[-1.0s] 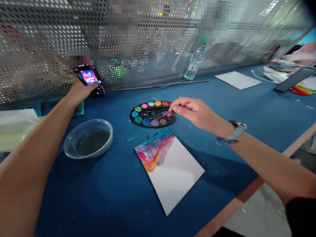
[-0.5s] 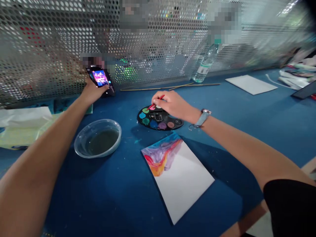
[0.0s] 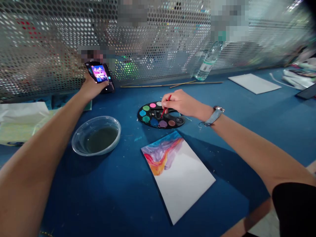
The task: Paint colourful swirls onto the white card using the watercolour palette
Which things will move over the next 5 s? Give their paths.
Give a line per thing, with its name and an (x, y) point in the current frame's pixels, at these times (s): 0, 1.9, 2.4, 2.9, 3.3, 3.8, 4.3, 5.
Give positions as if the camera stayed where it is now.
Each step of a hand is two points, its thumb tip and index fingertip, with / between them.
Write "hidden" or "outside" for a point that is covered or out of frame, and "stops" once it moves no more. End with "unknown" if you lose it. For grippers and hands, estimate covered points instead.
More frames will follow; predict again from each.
red paintbrush: (166, 107) (197, 156) (194, 127) (174, 114) (169, 108) (171, 109) (176, 109) (172, 115)
right hand: (162, 103)/(165, 109) (199, 152)/(194, 157) (193, 126)/(187, 131) (169, 111)/(172, 121) (166, 101)/(168, 111) (168, 102)/(168, 113) (172, 101)/(173, 113) (170, 106)/(172, 116)

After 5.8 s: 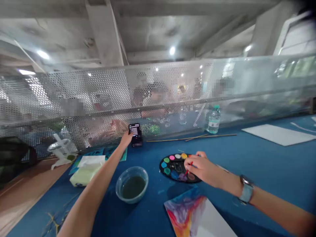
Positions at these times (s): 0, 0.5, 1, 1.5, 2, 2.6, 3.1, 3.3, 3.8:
red paintbrush: (188, 169) (188, 167) (190, 162) (189, 166) (188, 167) (224, 214) (222, 217) (226, 199) (230, 207)
right hand: (183, 163)/(189, 172) (185, 162)/(191, 171) (187, 157)/(190, 166) (186, 160)/(190, 170) (185, 160)/(189, 169) (225, 212)/(220, 219) (223, 215)/(218, 221) (227, 202)/(221, 207) (230, 204)/(224, 207)

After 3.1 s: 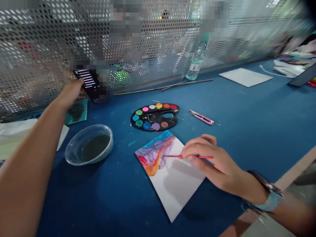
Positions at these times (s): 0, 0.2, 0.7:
red paintbrush: (188, 157) (194, 141) (196, 147)
right hand: (189, 155)/(184, 160) (194, 143)/(188, 148) (197, 145)/(190, 148)

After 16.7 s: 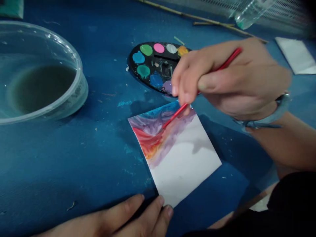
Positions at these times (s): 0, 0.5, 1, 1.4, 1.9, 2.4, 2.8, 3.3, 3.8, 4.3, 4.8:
red paintbrush: (200, 90) (229, 68) (227, 113) (230, 117) (195, 182) (188, 168) (190, 179) (197, 160) (208, 150) (215, 147) (220, 146)
right hand: (195, 83)/(190, 101) (222, 67)/(216, 85) (235, 109)/(215, 120) (241, 115)/(218, 124) (209, 180)/(191, 184) (202, 179)/(186, 183) (206, 176)/(191, 180) (214, 169)/(199, 171) (212, 162)/(197, 160) (215, 159)/(199, 154) (225, 151)/(210, 146)

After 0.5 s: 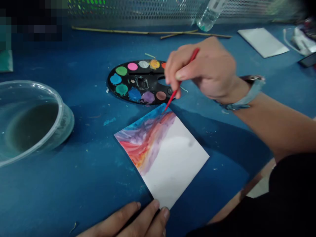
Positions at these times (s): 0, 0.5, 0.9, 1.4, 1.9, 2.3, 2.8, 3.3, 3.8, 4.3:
red paintbrush: (181, 80) (194, 114) (197, 117) (177, 181) (170, 170) (175, 179) (178, 160) (186, 148) (191, 145) (196, 143)
right hand: (175, 80)/(176, 94) (197, 110)/(188, 121) (202, 114)/(191, 124) (188, 176)/(174, 184) (183, 176)/(170, 183) (187, 173)/(175, 179) (193, 165)/(180, 170) (193, 158)/(178, 160) (195, 155)/(179, 154) (201, 146)/(188, 145)

